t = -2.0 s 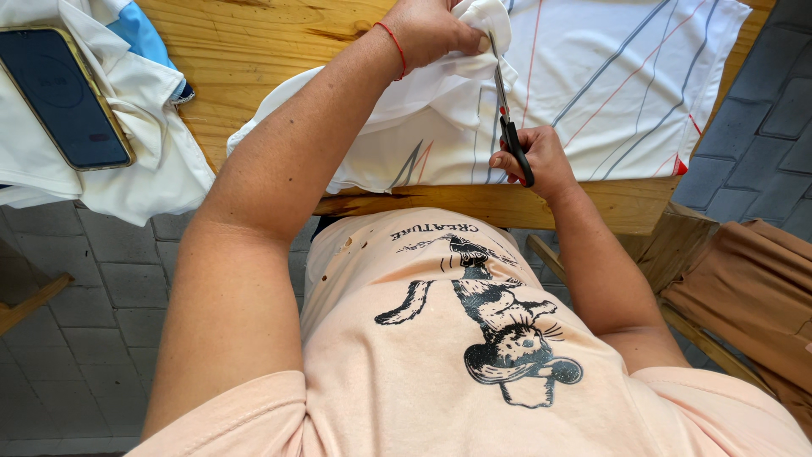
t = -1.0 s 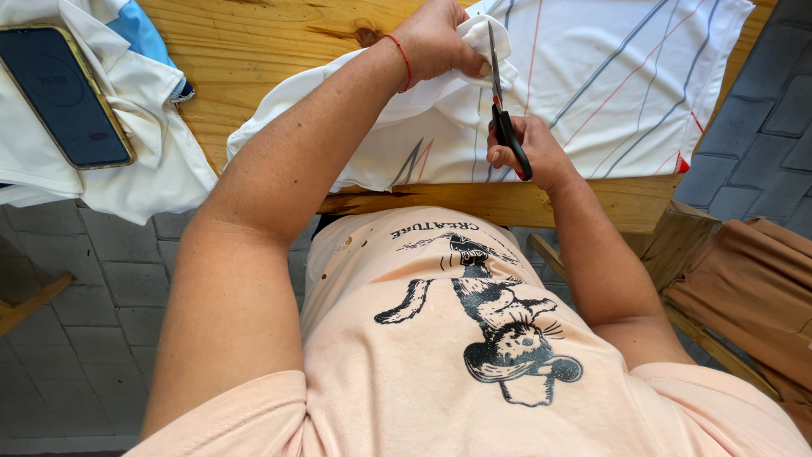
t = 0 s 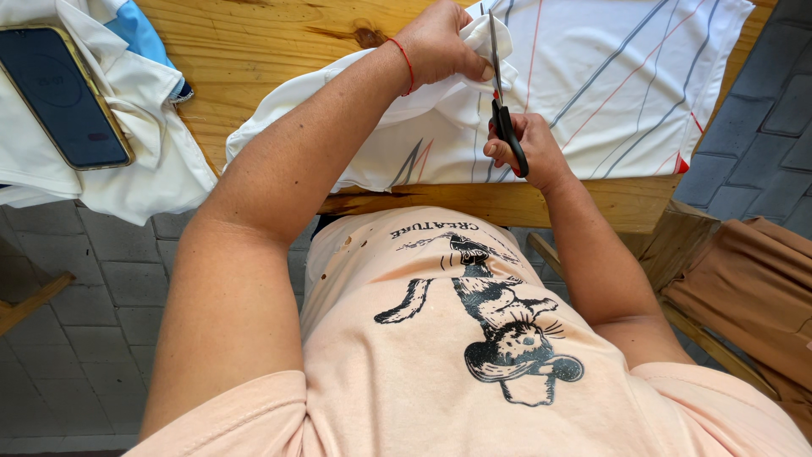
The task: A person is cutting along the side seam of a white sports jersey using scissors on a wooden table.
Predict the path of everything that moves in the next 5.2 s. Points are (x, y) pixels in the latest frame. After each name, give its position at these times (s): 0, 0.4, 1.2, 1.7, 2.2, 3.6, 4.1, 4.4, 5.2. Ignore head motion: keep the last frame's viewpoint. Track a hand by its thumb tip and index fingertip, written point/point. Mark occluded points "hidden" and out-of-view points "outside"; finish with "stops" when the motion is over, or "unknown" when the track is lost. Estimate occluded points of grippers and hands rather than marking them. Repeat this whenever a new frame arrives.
black and red scissors: (500, 102) (502, 106) (514, 129) (513, 130) (508, 132) (509, 125) (501, 109) (502, 112) (506, 117)
left hand: (489, 82)/(483, 62) (488, 74)/(487, 54) (463, 2)/(458, 6) (455, 43)/(459, 25) (470, 80)/(483, 60) (485, 70)/(494, 58) (490, 80)/(489, 67) (490, 79)/(488, 68) (486, 62)/(495, 50)
right hand: (480, 146)/(494, 146) (484, 152)/(501, 151) (498, 171)/(509, 166) (498, 176)/(509, 171) (494, 175)/(504, 171) (501, 173)/(504, 171) (491, 161)/(498, 158) (491, 161)/(502, 164) (493, 164)/(506, 165)

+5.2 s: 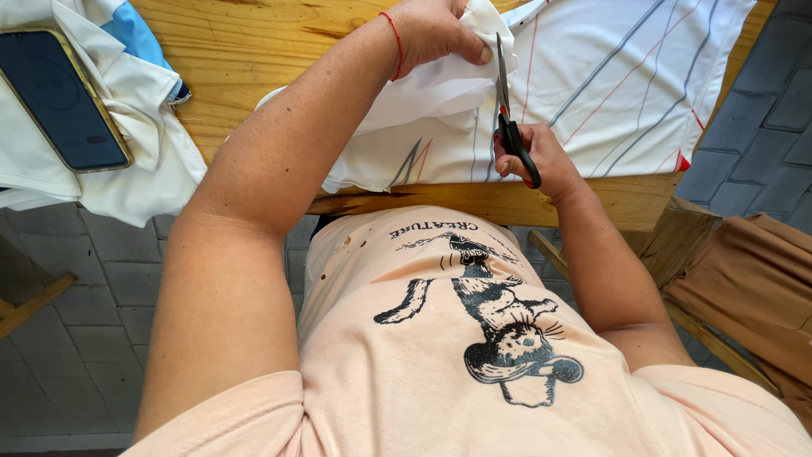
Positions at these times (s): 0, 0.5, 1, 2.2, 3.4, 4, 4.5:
left hand: (484, 62)/(493, 50) (487, 64)/(494, 52) (485, 66)/(492, 55) (485, 55)/(471, 29) (486, 74)/(488, 58) (485, 42)/(467, 29) (474, 58)/(457, 23)
right hand: (491, 164)/(505, 166) (492, 163)/(504, 168) (491, 162)/(505, 165) (488, 165)/(507, 167) (480, 152)/(501, 151) (486, 159)/(500, 157) (487, 162)/(507, 160)

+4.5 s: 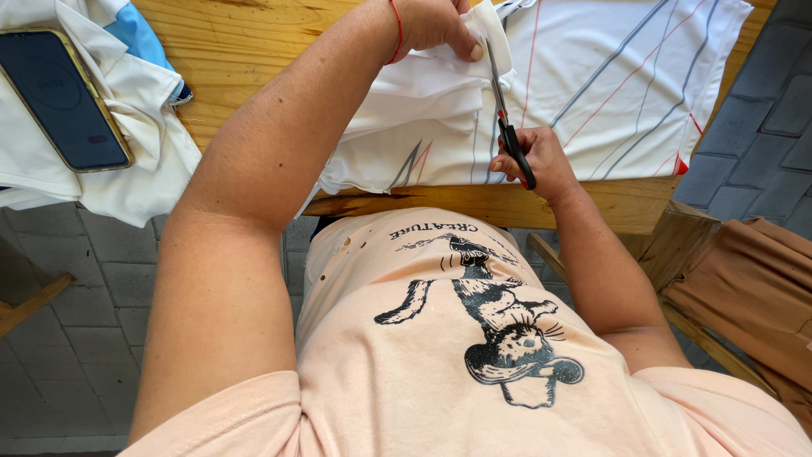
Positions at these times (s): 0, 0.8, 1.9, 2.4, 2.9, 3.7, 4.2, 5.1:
black and red scissors: (504, 119) (505, 123) (503, 121) (496, 109) (496, 107) (500, 105) (497, 92) (525, 85)
left hand: (475, 61)/(458, 26) (475, 14)/(464, 14) (475, 72)/(456, 41) (475, 81)/(469, 66) (476, 84)/(468, 68) (479, 49)/(471, 32) (481, 51)/(476, 42) (467, 44)/(473, 41)
right hand: (487, 164)/(507, 163) (487, 167)/(511, 168) (487, 168)/(502, 162) (476, 158)/(500, 154) (476, 153)/(504, 156) (477, 154)/(502, 155) (473, 138)/(503, 138) (491, 119)/(509, 116)

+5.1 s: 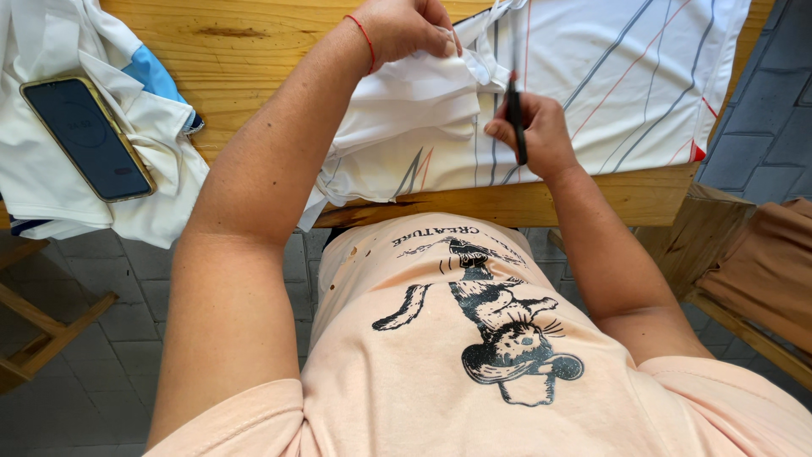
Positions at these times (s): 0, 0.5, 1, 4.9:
black and red scissors: (513, 89) (501, 40) (515, 37) hidden
white jersey with red and gray lines: (510, 102) (512, 103) (517, 98) (512, 68)
left hand: (451, 54)/(457, 51) (382, 29)/(412, 22) (382, 56)/(408, 49) (425, 105)/(458, 14)
right hand: (481, 125)/(500, 120) (482, 79)/(504, 33) (507, 61)/(512, 54) unknown

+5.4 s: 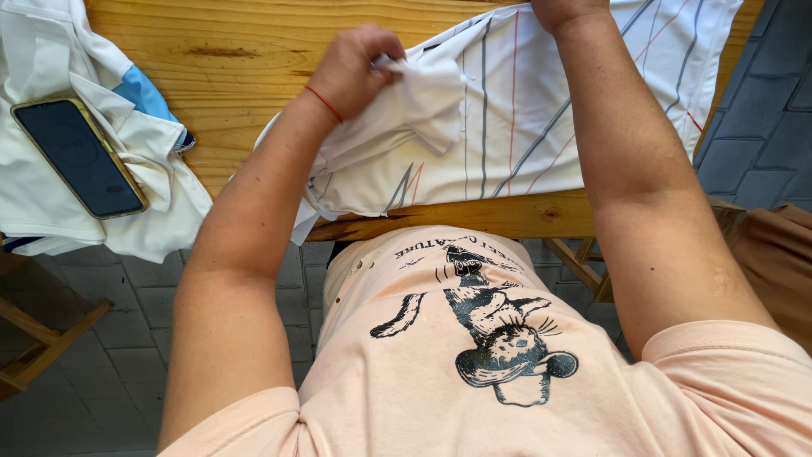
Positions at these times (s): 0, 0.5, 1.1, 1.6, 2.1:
left hand: (392, 76)/(399, 62) (323, 21)/(304, 3) (402, 70)/(412, 76) unknown

